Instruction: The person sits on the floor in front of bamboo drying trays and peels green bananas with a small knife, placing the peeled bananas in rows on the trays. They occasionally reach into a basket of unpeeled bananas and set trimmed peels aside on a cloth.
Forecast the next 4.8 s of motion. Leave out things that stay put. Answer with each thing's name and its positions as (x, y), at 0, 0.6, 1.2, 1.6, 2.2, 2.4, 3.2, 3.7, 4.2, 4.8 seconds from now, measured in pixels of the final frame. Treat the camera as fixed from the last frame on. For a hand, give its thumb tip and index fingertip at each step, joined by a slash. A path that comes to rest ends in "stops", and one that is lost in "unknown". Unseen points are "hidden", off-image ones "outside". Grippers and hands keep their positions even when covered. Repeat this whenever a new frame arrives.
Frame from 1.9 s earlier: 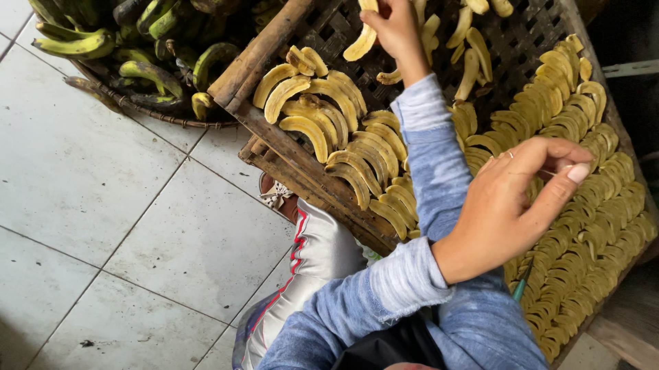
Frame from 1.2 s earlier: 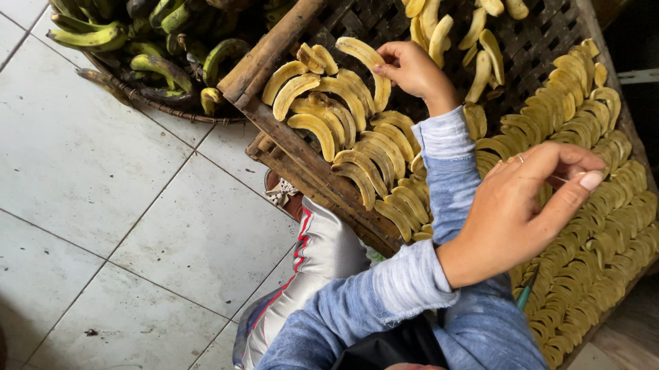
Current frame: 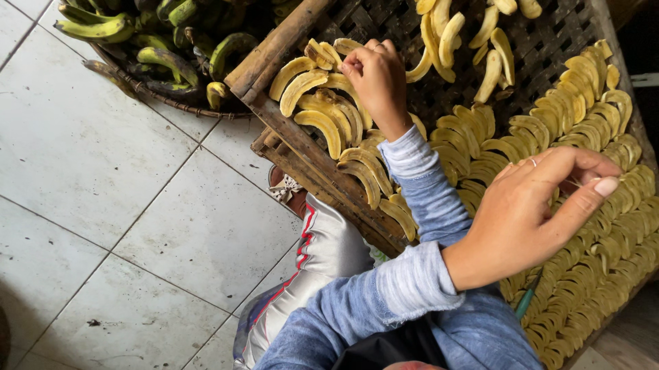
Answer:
long banana slice: (353, 49) (352, 46) (361, 64) (368, 67) stops
banana slice: hidden hidden hidden hidden hidden (431, 83) (416, 107) stops
banana slice: hidden hidden hidden hidden hidden hidden hidden hidden (438, 22) (492, 88)
left hand: (608, 190)/(601, 184) (614, 187)/(604, 183) (606, 185)/(599, 181) (602, 187)/(595, 181) (612, 199)/(599, 190) (621, 237)/(604, 214) (621, 228)/(600, 212) (624, 210)/(607, 200) (607, 186)/(601, 175) (618, 220)/(608, 214)
right hand: (339, 65)/(350, 66) (348, 45)/(358, 46) (344, 56)/(346, 41) (352, 39)/(355, 15) unknown

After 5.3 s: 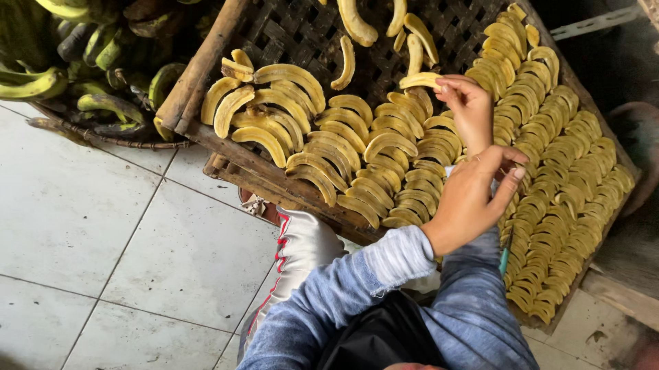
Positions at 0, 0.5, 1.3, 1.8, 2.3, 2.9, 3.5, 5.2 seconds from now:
banana slice: (422, 80) (353, 89) stops
banana slice: (348, 64) (348, 64) (316, 32) (311, 59) (303, 58) stops
left hand: (523, 171)/(520, 163) (514, 154)/(507, 146) (478, 123)/(472, 117) (477, 123)/(470, 116) (477, 122)/(471, 116) (490, 130)/(485, 124) (491, 130)/(486, 127) (457, 114)/(454, 112)
right hand: (446, 85)/(441, 80) (376, 82)/(377, 69) (293, 45)/(289, 18) (289, 52)/(293, 43) (305, 61)/(307, 50) (373, 119)/(369, 91) (363, 103)/(368, 88) (352, 1)/outside

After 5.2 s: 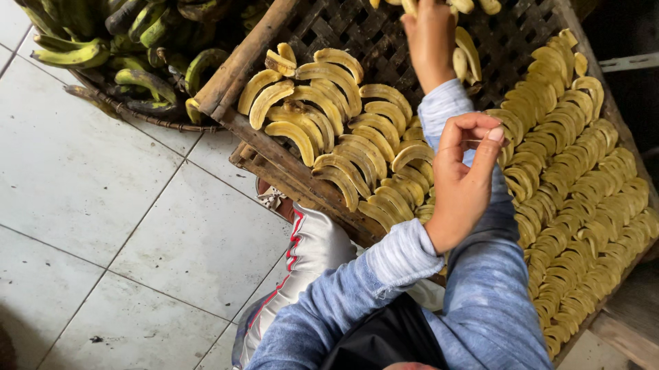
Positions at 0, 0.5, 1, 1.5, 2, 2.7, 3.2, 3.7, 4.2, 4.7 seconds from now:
banana slice: (470, 51) (470, 51) (467, 49) (466, 48) (411, 29) (354, 48) stops
wide banana slice: (402, 25) (402, 25) (402, 25) (402, 25) (402, 25) (402, 25) (402, 25) (405, 44) (408, 60) (406, 65)
left hand: (497, 135)/(494, 132) (533, 156)/(529, 152) (531, 158)/(527, 154) (542, 164)/(537, 160) (526, 141)/(522, 138) (525, 146)/(521, 142) (520, 142)/(516, 139) (527, 149)/(522, 145) (531, 153)/(528, 147) (528, 155)/(525, 152)
right hand: (400, 7)/outside (393, 65)/(395, 62) (449, 34)/(445, 29) (443, 46)/(468, 21) (394, 10)/outside outside unknown

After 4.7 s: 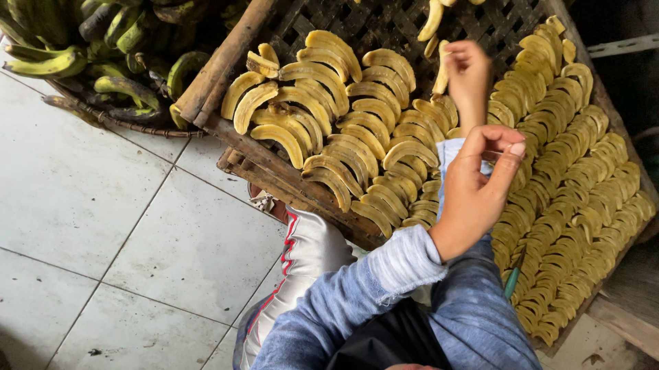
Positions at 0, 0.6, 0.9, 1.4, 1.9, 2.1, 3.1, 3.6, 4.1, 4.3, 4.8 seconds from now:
peeled banana: (444, 67) (464, 40) (400, 19) (342, 7) stops
small banana sliver: (430, 46) (430, 46) (430, 46) (433, 43) (422, 91) stops
peeled banana: (432, 21) (432, 21) (432, 21) (432, 21) (432, 21) (432, 21) (432, 21) (425, 19) (415, 17) stops
small browned banana chunk: hidden hidden hidden hidden (457, 65) (457, 65) (457, 65) (457, 65) (457, 65) (459, 65) (432, 75)
left hand: (519, 147)/(516, 144) (563, 192)/(547, 184) (548, 168)/(540, 162) (550, 165)/(543, 161) (553, 169)/(543, 166) (549, 169)/(541, 165) (525, 148)/(519, 142) (539, 152)/(530, 148) (563, 179)/(551, 173) (562, 200)/(547, 189) (560, 191)/(546, 186)
right hand: (437, 50)/(438, 42) (438, 20)/(458, 20) outside (412, 30)/(435, 18) (423, 74)/(422, 72) (431, 70)/(435, 61) unknown

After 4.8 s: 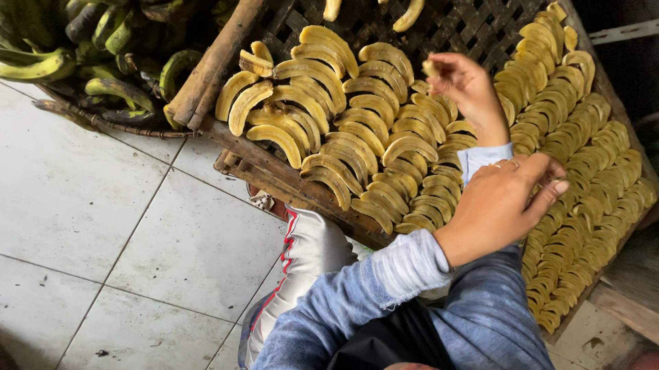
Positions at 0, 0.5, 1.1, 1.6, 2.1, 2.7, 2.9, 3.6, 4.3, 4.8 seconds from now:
small knife with teal handle: hidden hidden hidden hidden hidden (498, 252) (517, 251) (464, 209) (444, 220) (426, 195)
small browned banana chunk: (430, 69) (339, 97) stops
curved banana slice: (409, 144) (402, 149) (449, 80) stops
thick peeled banana: hidden hidden hidden hidden hidden outside outside (411, 96) (417, 128) (412, 119)
left hand: (563, 185)/(548, 180) (561, 190)/(548, 183) (562, 187)/(547, 181) (482, 133)/(482, 121) (413, 96)/(412, 87) outside outside (410, 58)/(411, 24) (409, 87)/(424, 81) (404, 77)/(418, 73)
right hand: (429, 95)/(429, 73) (415, 143)/(416, 126) (460, 82)/(459, 73) (508, 190)/(513, 187) (495, 236)/(502, 238) (487, 246)/(500, 252) (505, 251)/(516, 258) (445, 214)/(462, 191) (432, 219)/(450, 195) (423, 201)/(437, 174)

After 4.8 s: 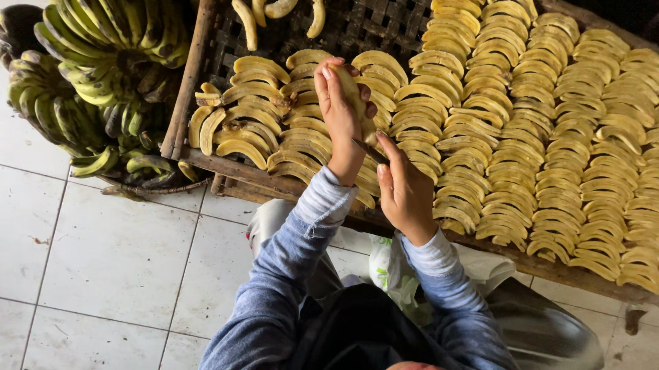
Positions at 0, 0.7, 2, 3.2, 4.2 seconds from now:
small knife with teal handle: (375, 154) (379, 140) hidden (398, 153) (398, 153)
thick peeled banana: (354, 101) (366, 103) (385, 116) (319, 110) (341, 95)
banana slice: hidden hidden hidden (390, 36) (383, 49)
left hand: (326, 69)/(338, 61) (343, 72)/(354, 63) (373, 85)/(392, 73) (291, 79)/(311, 75) (318, 77)/(301, 67)
right hand: (381, 164)/(382, 135) (379, 146)/(383, 117) (410, 96)/(426, 66) (391, 42)/(387, 43) (354, 76)/(345, 75)

